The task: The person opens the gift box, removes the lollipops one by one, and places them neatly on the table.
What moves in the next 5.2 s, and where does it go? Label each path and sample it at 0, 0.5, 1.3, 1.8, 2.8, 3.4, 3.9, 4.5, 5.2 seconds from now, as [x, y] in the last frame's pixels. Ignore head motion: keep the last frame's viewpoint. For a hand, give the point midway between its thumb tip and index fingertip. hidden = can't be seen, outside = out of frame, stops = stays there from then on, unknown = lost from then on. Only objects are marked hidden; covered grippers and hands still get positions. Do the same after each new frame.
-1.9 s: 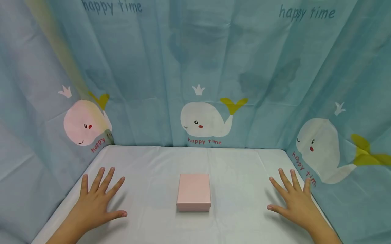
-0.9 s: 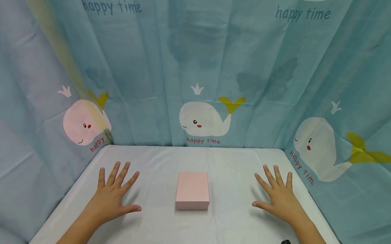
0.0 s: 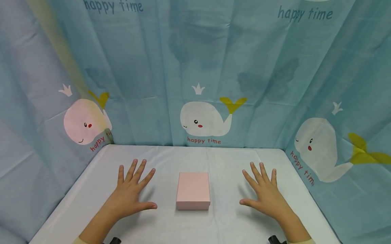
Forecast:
left hand: [150, 189] [158, 187] [173, 189] [177, 192] [179, 192] unknown
right hand: [239, 188] [230, 187] [217, 190] [210, 194] [204, 196] [205, 195] [205, 195] [205, 193] [206, 192]

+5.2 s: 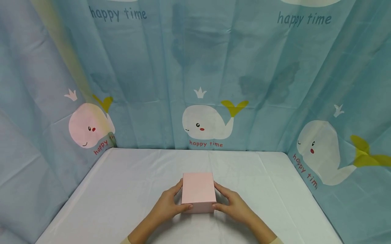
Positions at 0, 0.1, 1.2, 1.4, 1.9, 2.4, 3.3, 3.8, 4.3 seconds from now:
pink gift box lid: [199, 188] [199, 188] [200, 182] [200, 182] [195, 178] [191, 171] [187, 169] [184, 173] [175, 176]
left hand: [184, 193] [184, 193] [184, 187] [183, 186] [176, 182] [171, 178] [166, 177] [162, 184] [151, 187]
right hand: [208, 194] [209, 194] [215, 188] [215, 187] [211, 179] [206, 179] [201, 184] [198, 185] [187, 187]

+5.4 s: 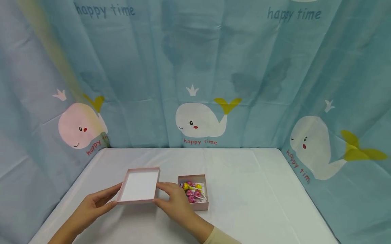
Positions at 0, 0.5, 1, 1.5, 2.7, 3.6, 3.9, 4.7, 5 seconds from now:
pink gift box lid: [139, 186] [133, 194] [135, 200] stops
left hand: [113, 195] [108, 204] [112, 210] [112, 211] [134, 197] [162, 190] [172, 191] [178, 193] [178, 194]
right hand: [148, 193] [140, 202] [143, 207] [143, 208] [154, 197] [178, 181] [183, 178] [180, 186] [178, 188]

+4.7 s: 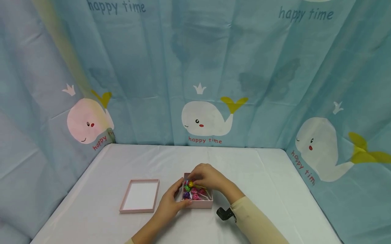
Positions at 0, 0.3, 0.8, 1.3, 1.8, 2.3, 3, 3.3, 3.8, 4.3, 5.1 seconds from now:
yellow and red lollipop: [191, 184] [191, 184] [190, 182] [200, 168] [218, 164] [223, 170] [224, 172] stops
right hand: [186, 183] [184, 185] [183, 184] [194, 170] [212, 165] [218, 172] [219, 174] [220, 174] [219, 169] [207, 167] [192, 184]

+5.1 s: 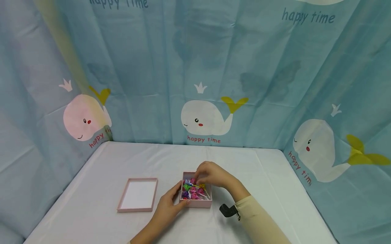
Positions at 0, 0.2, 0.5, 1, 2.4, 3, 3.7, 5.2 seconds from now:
pink lollipop: [193, 190] [193, 190] [193, 190] [193, 190] [194, 190] [194, 188] [195, 188] [220, 171]
right hand: [191, 183] [190, 186] [188, 190] [187, 191] [188, 193] [189, 194] [190, 195] [215, 173]

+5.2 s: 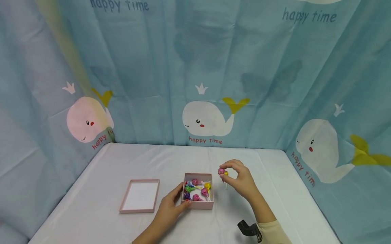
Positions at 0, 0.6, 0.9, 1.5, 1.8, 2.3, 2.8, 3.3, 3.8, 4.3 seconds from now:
pink lollipop: [221, 171] [238, 166] [239, 169] [237, 174] [236, 174] [235, 174] [235, 175] [235, 175] hidden hidden
right hand: [217, 173] [234, 167] [235, 170] [233, 174] [233, 175] [233, 175] [233, 172] [226, 167] [214, 169] [198, 176]

